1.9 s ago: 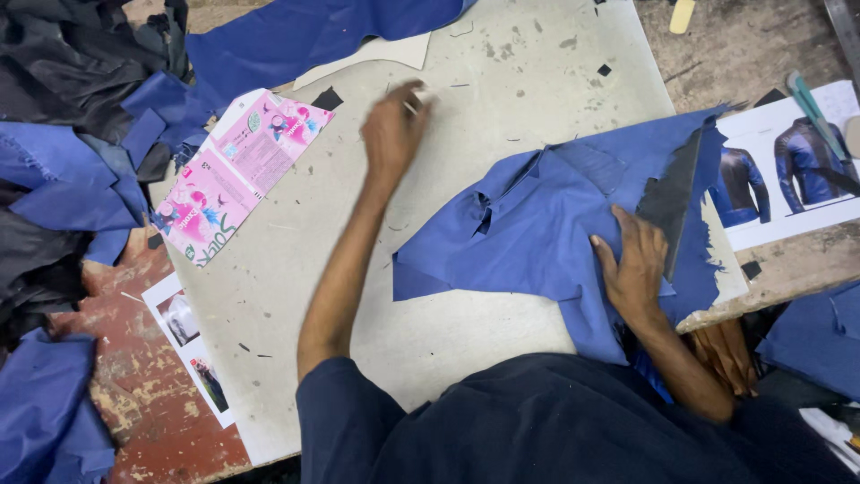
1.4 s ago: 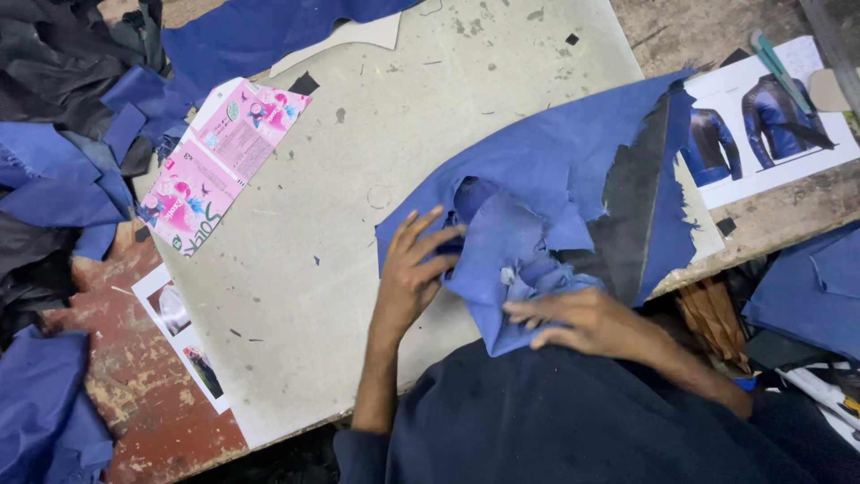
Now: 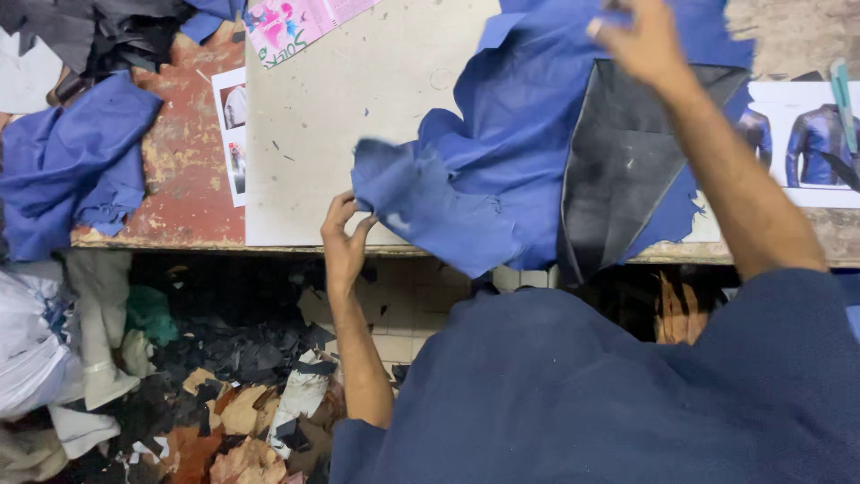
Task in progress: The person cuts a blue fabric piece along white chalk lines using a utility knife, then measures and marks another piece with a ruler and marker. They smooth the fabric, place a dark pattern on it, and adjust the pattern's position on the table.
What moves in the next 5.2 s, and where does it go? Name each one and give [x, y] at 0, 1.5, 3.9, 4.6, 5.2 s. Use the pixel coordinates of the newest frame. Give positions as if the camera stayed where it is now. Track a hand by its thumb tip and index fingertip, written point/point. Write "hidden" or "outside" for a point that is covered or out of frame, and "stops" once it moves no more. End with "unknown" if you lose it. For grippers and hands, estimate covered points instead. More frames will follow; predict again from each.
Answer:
large blue leather hide: [524, 141] [445, 136] [456, 5] [435, 121] [434, 114]
dark grey pattern piece: [625, 151] [732, 19] hidden hidden hidden
left hand: [372, 222]/[368, 209] [337, 185]/[304, 186] outside [296, 127]/[275, 130] [353, 189]/[346, 173]
right hand: [581, 65]/[581, 43] [814, 57]/[832, 42] unknown

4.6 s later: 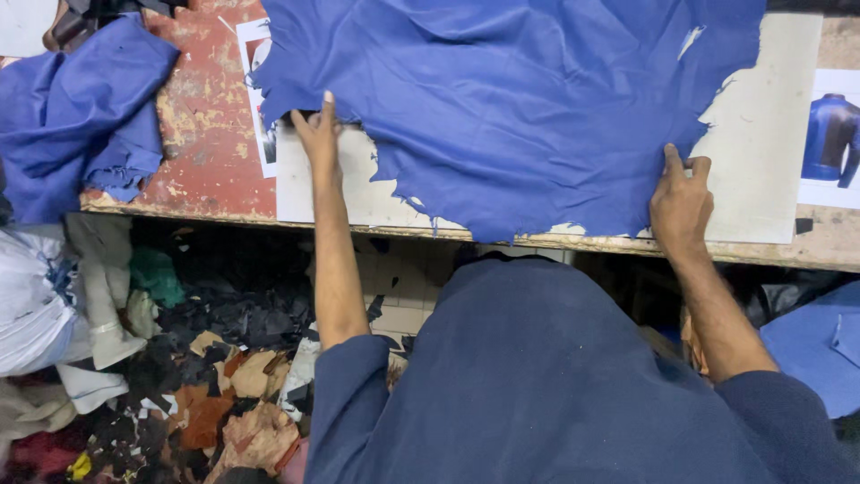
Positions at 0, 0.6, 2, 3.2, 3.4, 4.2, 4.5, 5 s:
large blue leather hide: [504, 94] [505, 86] [505, 86] [485, 64] [471, 60] [471, 82] stops
left hand: [334, 89]/[305, 89] [389, 161]/[382, 143] [479, 186]/[480, 157] outside outside outside outside [579, 234]/[603, 176]
right hand: [666, 172]/[668, 146] [480, 184]/[497, 133] [365, 209]/[357, 155] [469, 85]/[494, 33] [413, 83]/[430, 28] [489, 117]/[517, 74] [690, 129]/[744, 112] [688, 128]/[739, 110]

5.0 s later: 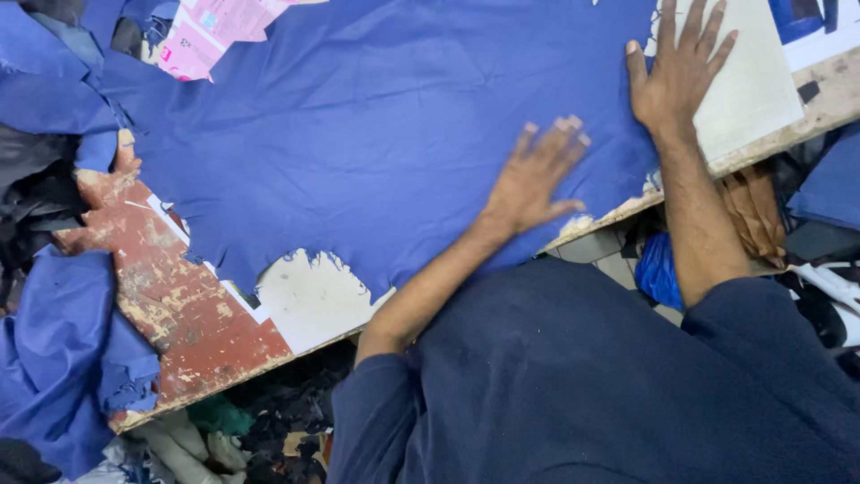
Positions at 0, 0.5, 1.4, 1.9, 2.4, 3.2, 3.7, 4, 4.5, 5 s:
dark grey pattern piece: hidden hidden outside hidden hidden [520, 96] [470, 139] [461, 142] [472, 126] [461, 114]
left hand: [576, 207]/[569, 138] [540, 134]/[532, 105] [702, 142]/[708, 111] [827, 107]/[809, 23] [749, 163]/[709, 116] [462, 191]/[439, 171] [337, 240]/[321, 243] [369, 248]/[345, 239] [410, 253]/[393, 233] [376, 261]/[370, 255]
right hand: [628, 44]/outside [620, 60]/[654, 1] outside unknown

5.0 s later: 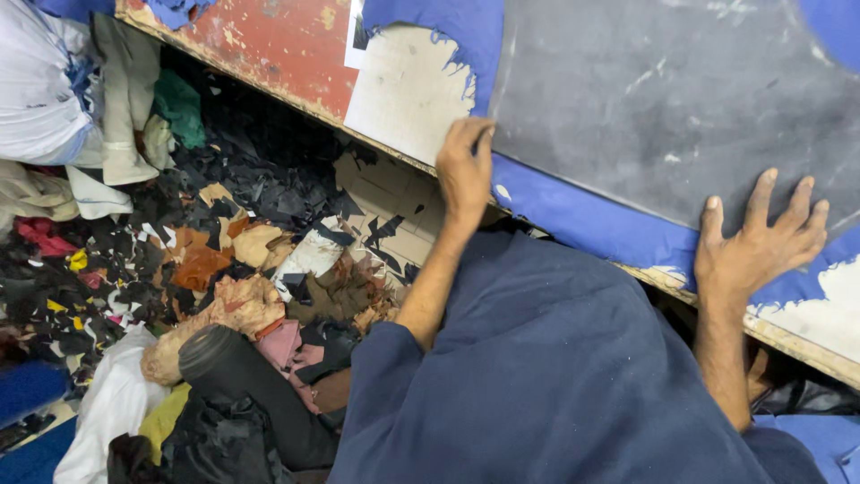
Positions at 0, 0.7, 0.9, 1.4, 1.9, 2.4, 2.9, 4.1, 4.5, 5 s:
dark grey pattern piece: [679, 101] [673, 100] [677, 104] [681, 108] [675, 115] [672, 112] [681, 116] [664, 25] [655, 115] [675, 114]
left hand: [491, 132]/[492, 121] [476, 150]/[463, 155] [474, 150]/[462, 155] [460, 151]/[448, 155] [500, 137]/[502, 118] [490, 134]/[492, 112] [654, 166]/[713, 106] [696, 120]/[718, 23] [721, 156]/[699, 79] [607, 183]/[603, 143]
right hand: [713, 219]/[762, 184] [707, 218]/[757, 184] [701, 208]/[755, 183] [693, 203]/[750, 178] [690, 203]/[748, 175] [747, 260]/[779, 242] [829, 292]/[847, 275] [821, 288]/[838, 275] [822, 288]/[841, 276] [738, 247]/[756, 223]

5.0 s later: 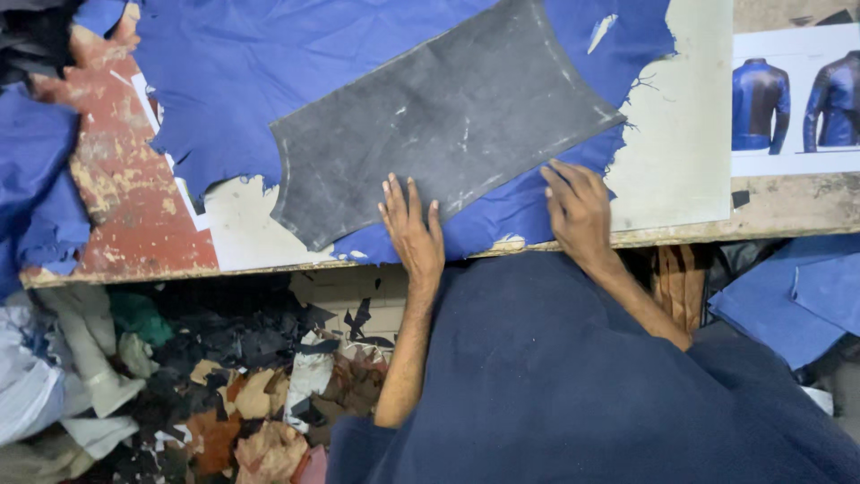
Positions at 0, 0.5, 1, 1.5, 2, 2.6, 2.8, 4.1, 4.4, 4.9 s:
dark grey pattern piece: [443, 132] [451, 105] [470, 87] [480, 101] [477, 109] [477, 109] [457, 120] [441, 91] [443, 82] [445, 89]
left hand: [435, 202]/[412, 178] [448, 244]/[443, 229] [396, 248]/[383, 238] [405, 348]/[404, 345] [410, 386]/[408, 386] [419, 363]/[417, 366] [421, 328]/[415, 328] [400, 14]/[351, 13] [446, 79]/[400, 43] [353, 178]/[321, 177]
right hand: [553, 192]/[548, 170] [519, 165]/[510, 119] [538, 141]/[536, 85] [540, 152]/[543, 116] [543, 145]/[530, 127] [527, 156]/[523, 128] [509, 177]/[506, 138] [544, 153]/[532, 142] [549, 129]/[541, 116] [446, 138]/[435, 87]

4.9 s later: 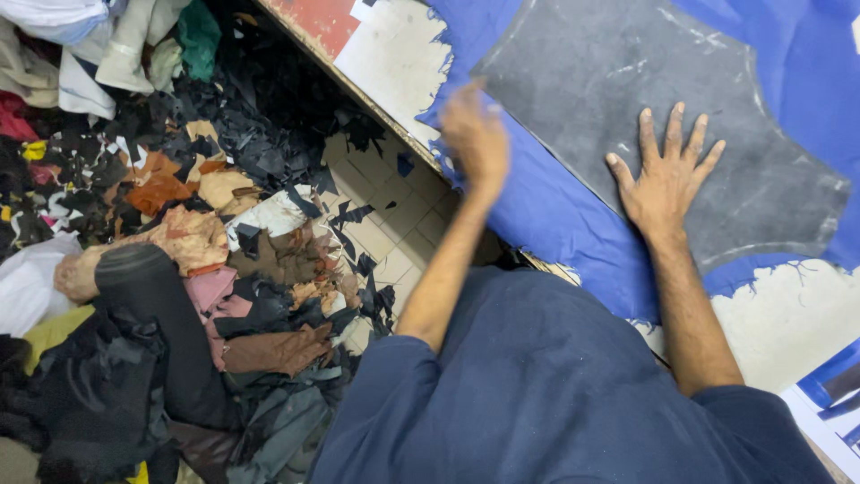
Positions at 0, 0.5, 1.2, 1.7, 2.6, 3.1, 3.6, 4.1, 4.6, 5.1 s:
dark grey pattern piece: [652, 121] [639, 125] [621, 128] [611, 131] [607, 132] [613, 127] [604, 129] [604, 142] [591, 132] [596, 144]
left hand: [502, 111]/[482, 83] [444, 107]/[430, 107] [432, 103]/[422, 111] [429, 107]/[421, 109] [423, 116]/[413, 102] [436, 121]/[446, 103] [423, 123]/[438, 104] [441, 125]/[434, 107] stops
right hand: [607, 158]/[645, 111] [599, 167]/[635, 119] [576, 175]/[607, 124] [571, 174]/[601, 123] [567, 175]/[597, 125] [566, 175]/[595, 125] [566, 178]/[596, 131] [714, 271]/[713, 254] [673, 244]/[680, 224] [655, 270]/[663, 249]

